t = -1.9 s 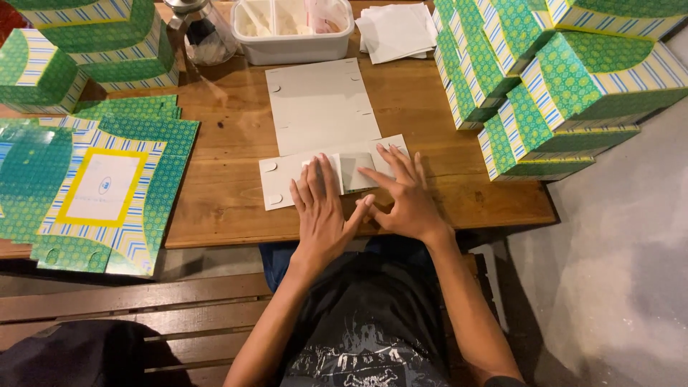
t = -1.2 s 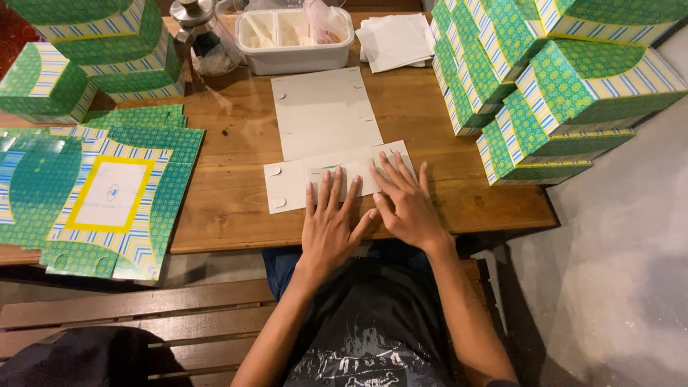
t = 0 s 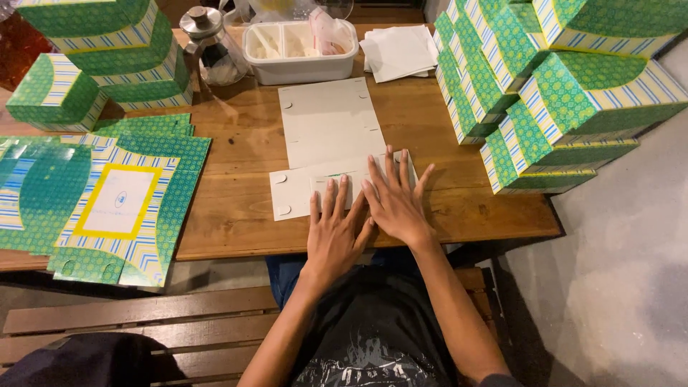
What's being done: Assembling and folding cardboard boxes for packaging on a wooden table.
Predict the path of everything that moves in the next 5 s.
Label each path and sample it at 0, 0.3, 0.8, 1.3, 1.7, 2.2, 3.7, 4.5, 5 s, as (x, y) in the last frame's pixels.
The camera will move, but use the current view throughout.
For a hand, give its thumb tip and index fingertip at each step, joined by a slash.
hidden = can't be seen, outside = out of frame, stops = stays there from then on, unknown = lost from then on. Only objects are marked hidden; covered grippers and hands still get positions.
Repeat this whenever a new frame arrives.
left hand: (374, 221)/(367, 190) (371, 222)/(366, 189) (371, 222)/(368, 189) (373, 220)/(368, 189) (372, 222)/(368, 189) (371, 223)/(369, 189) (344, 253)/(319, 215) (342, 211)/(318, 187) (342, 238)/(318, 197)
right hand: (362, 181)/(369, 159) (371, 223)/(375, 194) (368, 210)/(375, 186) (361, 175)/(369, 155) (365, 207)/(372, 180) (366, 210)/(374, 188) (336, 220)/(330, 194) (340, 220)/(327, 198) (337, 219)/(330, 193)

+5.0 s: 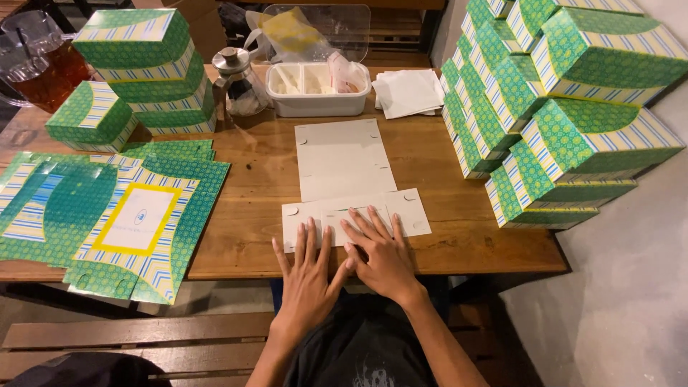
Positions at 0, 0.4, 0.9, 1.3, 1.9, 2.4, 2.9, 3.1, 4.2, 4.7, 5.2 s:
green patterned cardboard box blank with white inside: (347, 186) (348, 186) (353, 187) (351, 185) (352, 185) (353, 185) (353, 186) (354, 186) (356, 211) (371, 203) (384, 215)
left hand: (350, 266)/(330, 224) (354, 279)/(329, 237) (348, 229)/(325, 209) (350, 233)/(329, 208) (347, 271)/(332, 233) (348, 230)/(329, 210) (358, 234)/(333, 203) (360, 254)/(332, 203) (356, 275)/(380, 272) (384, 267)/(398, 251) (392, 274)/(397, 232)
right hand: (346, 246)/(341, 221) (347, 246)/(340, 222) (347, 245)/(340, 226) (348, 245)/(341, 224) (347, 246)/(342, 221) (346, 245)/(342, 229) (354, 251)/(356, 211) (368, 244)/(372, 204) (411, 212)/(387, 201) (475, 252)/(454, 237) (467, 232)/(461, 211)

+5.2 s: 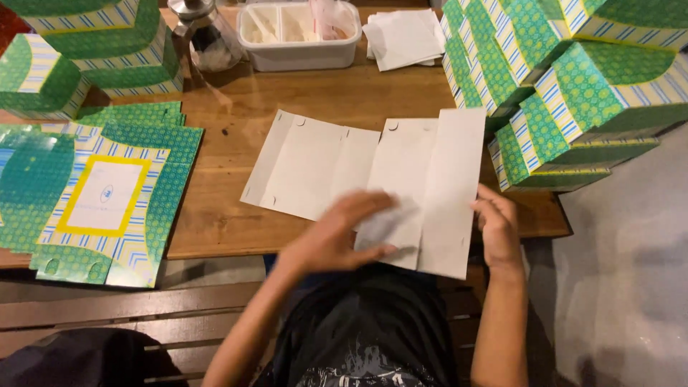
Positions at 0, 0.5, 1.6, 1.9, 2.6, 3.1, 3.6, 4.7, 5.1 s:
green patterned cardboard box blank with white inside: (378, 185) (384, 179) (335, 185) (333, 185) (332, 185) stops
left hand: (389, 252)/(393, 206) (385, 227)/(377, 183) (345, 186)/(328, 138) (364, 194)/(349, 158) (357, 195)/(348, 154) (360, 193)/(349, 159) (361, 192)/(350, 157) (355, 190)/(343, 152) (356, 189)/(345, 155)
right hand: (470, 200)/(463, 177) (480, 149)/(461, 140) (346, 211)/(350, 180) (358, 206)/(358, 180) (366, 243)/(368, 206) (363, 187)/(369, 160) (361, 164)/(372, 138) (367, 227)/(370, 194) (355, 181)/(361, 154)

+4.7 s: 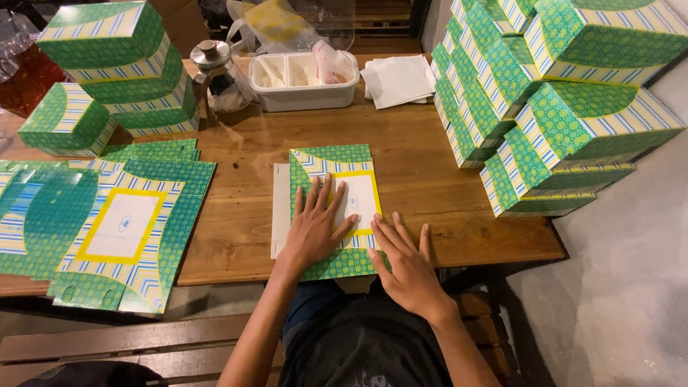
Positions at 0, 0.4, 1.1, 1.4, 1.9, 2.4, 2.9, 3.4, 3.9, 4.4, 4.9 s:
green patterned cardboard box blank with white inside: (331, 212) (331, 210) (330, 212) (330, 212) (330, 211) (330, 211) (335, 210) (340, 214) (391, 205) (388, 211) (364, 213)
left hand: (356, 217)/(344, 182) (357, 216)/(346, 185) (358, 216)/(345, 185) (358, 217)/(345, 186) (354, 218)/(343, 182) (357, 216)/(342, 185) (330, 201)/(292, 180) (321, 192)/(307, 161) (400, 138)/(400, 124) (322, 199)/(286, 174) (283, 232)/(255, 206)
right hand: (368, 251)/(370, 220) (356, 208)/(361, 184) (361, 218)/(364, 191) (363, 249)/(367, 218) (367, 261)/(370, 226) (358, 196)/(362, 171) (366, 212)/(367, 186) (388, 248)/(379, 230) (433, 230)/(445, 204) (455, 232)/(457, 204) (492, 229)/(494, 199)

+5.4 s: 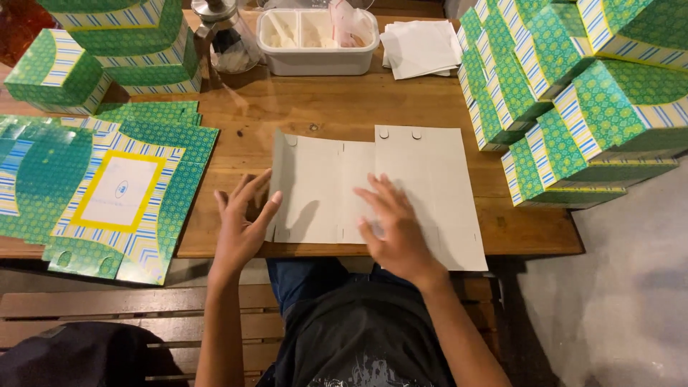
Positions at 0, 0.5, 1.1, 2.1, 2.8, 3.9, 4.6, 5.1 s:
green patterned cardboard box blank with white inside: (373, 196) (390, 190) (406, 194) (408, 195) stops
left hand: (283, 196)/(274, 172) (292, 174)/(323, 154) (386, 239)/(383, 195) (364, 205)/(360, 176) (379, 193)/(351, 152) (379, 190)/(341, 159) (372, 230)/(343, 189) (379, 266)/(347, 216)
right hand: (361, 221)/(353, 192) (357, 228)/(351, 192) (446, 197)/(429, 171) (373, 210)/(372, 177) stops

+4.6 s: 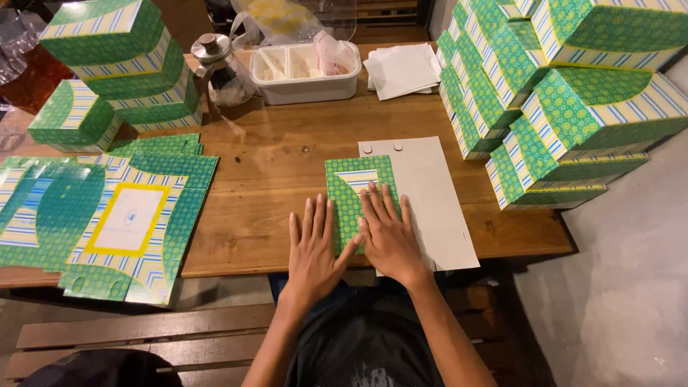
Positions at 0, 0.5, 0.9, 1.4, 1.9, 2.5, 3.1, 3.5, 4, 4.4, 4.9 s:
green patterned cardboard box blank with white inside: (396, 204) (395, 205) (396, 204) (397, 203) (397, 205) (393, 206) (394, 206) (392, 207) (386, 207) (374, 209) (276, 141)
left hand: (360, 239)/(332, 203) (368, 273)/(336, 227) (367, 219)/(334, 187) (364, 190)/(332, 160) (366, 245)/(337, 204) (360, 256)/(336, 215) (359, 232)/(341, 199) (357, 263)/(342, 227) (343, 253)/(340, 230) (318, 246)/(328, 227) (244, 300)/(212, 198)
right hand: (359, 220)/(361, 191) (359, 222)/(360, 189) (363, 224)/(359, 191) (360, 219)/(361, 193) (359, 221)/(362, 190) (359, 226)/(358, 194) (359, 223)/(363, 193) (373, 217)/(395, 195) (372, 212)/(389, 197) (368, 198)/(371, 175) (304, 128)/(295, 97)

